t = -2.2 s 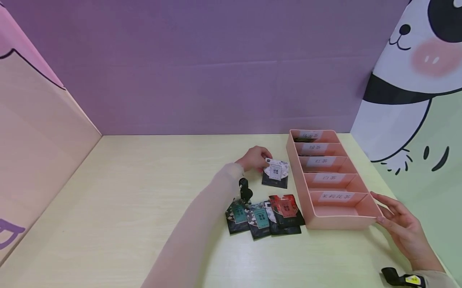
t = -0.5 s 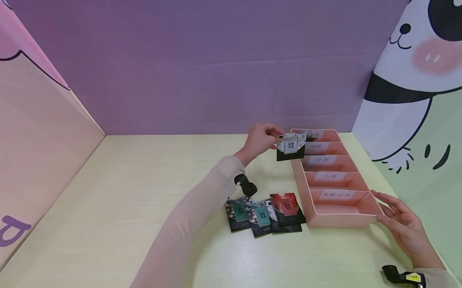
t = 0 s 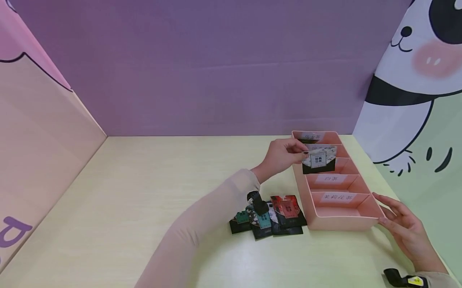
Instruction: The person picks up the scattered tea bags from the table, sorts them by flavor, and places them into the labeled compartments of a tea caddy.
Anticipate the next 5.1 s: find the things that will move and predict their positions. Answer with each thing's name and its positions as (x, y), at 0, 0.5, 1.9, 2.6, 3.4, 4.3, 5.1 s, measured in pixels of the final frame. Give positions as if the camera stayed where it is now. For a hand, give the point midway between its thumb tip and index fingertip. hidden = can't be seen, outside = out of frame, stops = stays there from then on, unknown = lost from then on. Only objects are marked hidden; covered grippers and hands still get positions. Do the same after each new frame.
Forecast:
white and black tea bag: (319, 160) (325, 175) hidden hidden hidden hidden hidden
teal and black tea bag: (240, 220) (240, 220) (240, 220) (240, 220) (241, 213) (232, 202) (256, 184)
left hand: (299, 153) (308, 171) (295, 184) (253, 180) (230, 211) (218, 189) (240, 170)

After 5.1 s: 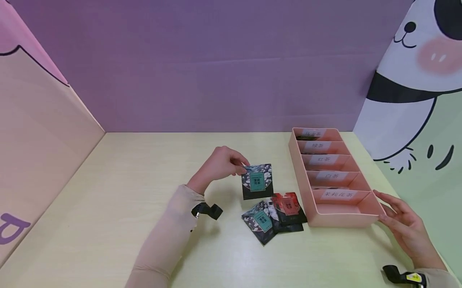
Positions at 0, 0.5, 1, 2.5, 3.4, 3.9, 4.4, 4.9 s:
teal and black tea bag: (257, 182) (281, 176) (317, 177) (337, 211) stops
teal and black tea bag: (261, 222) (261, 222) (261, 222) (261, 222) (261, 222) (268, 218) (267, 216) (261, 200)
left hand: (241, 168) (263, 162) (295, 167) (318, 209) (278, 188) (254, 202) (251, 207) (242, 191)

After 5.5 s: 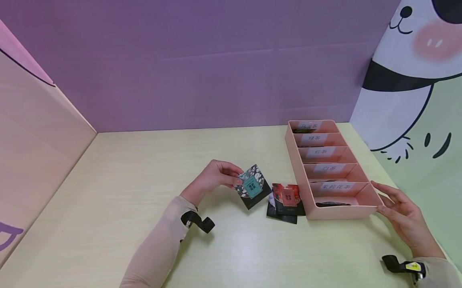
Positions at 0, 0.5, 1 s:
teal and black tea bag: (252, 186) (275, 174) (310, 173)
left hand: (236, 177) (258, 164) (294, 161)

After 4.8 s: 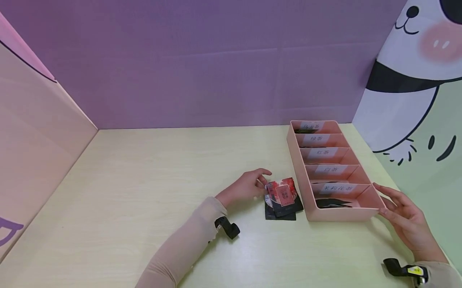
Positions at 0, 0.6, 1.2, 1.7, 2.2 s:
white and black tea bag: (276, 205) (268, 186) (274, 166) (300, 156) (323, 163)
left hand: (262, 182) (252, 175) (257, 155) (278, 145) (301, 153)

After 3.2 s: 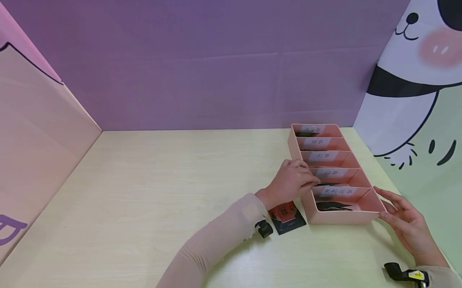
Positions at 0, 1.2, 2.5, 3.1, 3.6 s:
red and black tea bag: (287, 216) (287, 216) (289, 210) (285, 193) (298, 171)
left hand: (309, 183) (282, 183) (271, 202) (269, 182) (281, 159)

